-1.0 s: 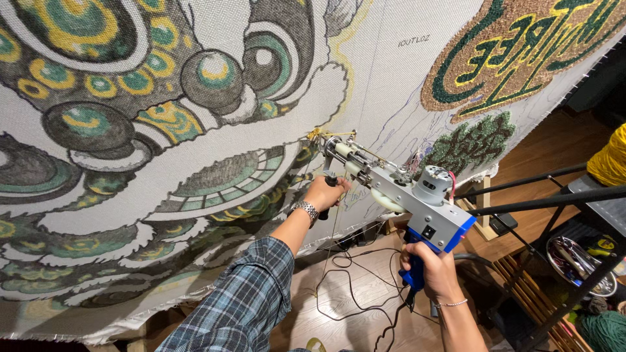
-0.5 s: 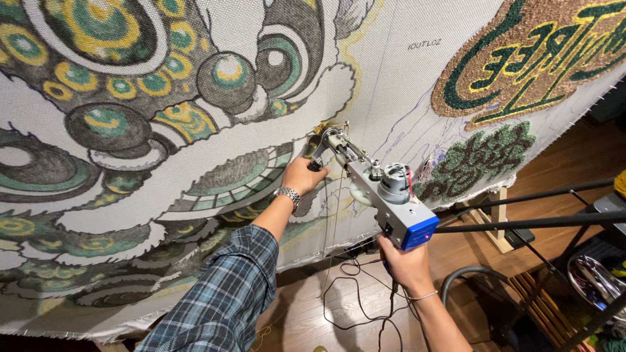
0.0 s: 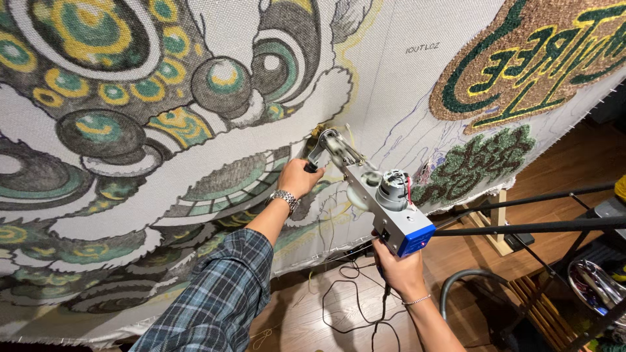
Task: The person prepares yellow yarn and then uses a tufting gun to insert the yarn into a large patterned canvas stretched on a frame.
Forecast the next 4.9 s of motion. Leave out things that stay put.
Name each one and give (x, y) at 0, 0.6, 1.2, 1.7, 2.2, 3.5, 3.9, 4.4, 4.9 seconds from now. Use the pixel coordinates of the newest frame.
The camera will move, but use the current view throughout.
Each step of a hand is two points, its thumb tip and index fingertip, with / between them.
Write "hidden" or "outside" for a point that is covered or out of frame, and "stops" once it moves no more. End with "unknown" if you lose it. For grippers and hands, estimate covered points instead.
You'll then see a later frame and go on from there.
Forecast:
grey and blue tufting gun: (379, 200) (382, 198) (380, 197) (382, 196) (410, 203) (444, 234) (377, 215) (376, 219) (350, 249)
yellow yarn strand: (324, 233) (324, 233) (324, 233) (324, 233) (324, 233) (377, 292) (445, 284) (518, 257) (504, 289)
left hand: (324, 171)/(311, 182) (325, 169)/(315, 175) (325, 166)/(314, 171) (325, 166)/(314, 173) (352, 179)/(343, 165) (369, 207)/(367, 211) (321, 196)/(318, 197) (320, 198)/(317, 198) (302, 215)/(304, 210)
right hand: (376, 241)/(380, 233) (377, 240)/(382, 233) (376, 240)/(382, 232) (376, 239)/(382, 233) (410, 251)/(409, 254) (386, 289)/(390, 294) (452, 278)/(457, 294) (552, 263)/(558, 258) (578, 286)/(562, 303)

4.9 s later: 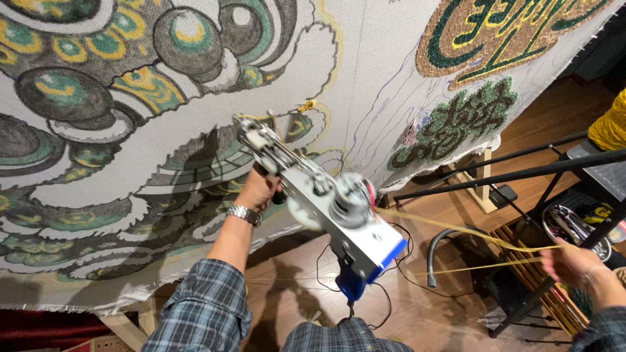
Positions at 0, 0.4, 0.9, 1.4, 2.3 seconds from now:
grey and blue tufting gun: (328, 207) (343, 225) (252, 236) (304, 231) (357, 207)
yellow yarn strand: (469, 232) (480, 188) (465, 194) (398, 202) (307, 239)
left hand: (279, 176)/(281, 171) (295, 192)/(306, 179) (229, 209)/(230, 195) (265, 209)/(263, 186) (289, 184)/(289, 191)
right hand: (547, 232)/(532, 248) (599, 156)/(569, 167) (584, 126)/(581, 134) (422, 168)/(433, 181) (401, 221)/(395, 206)

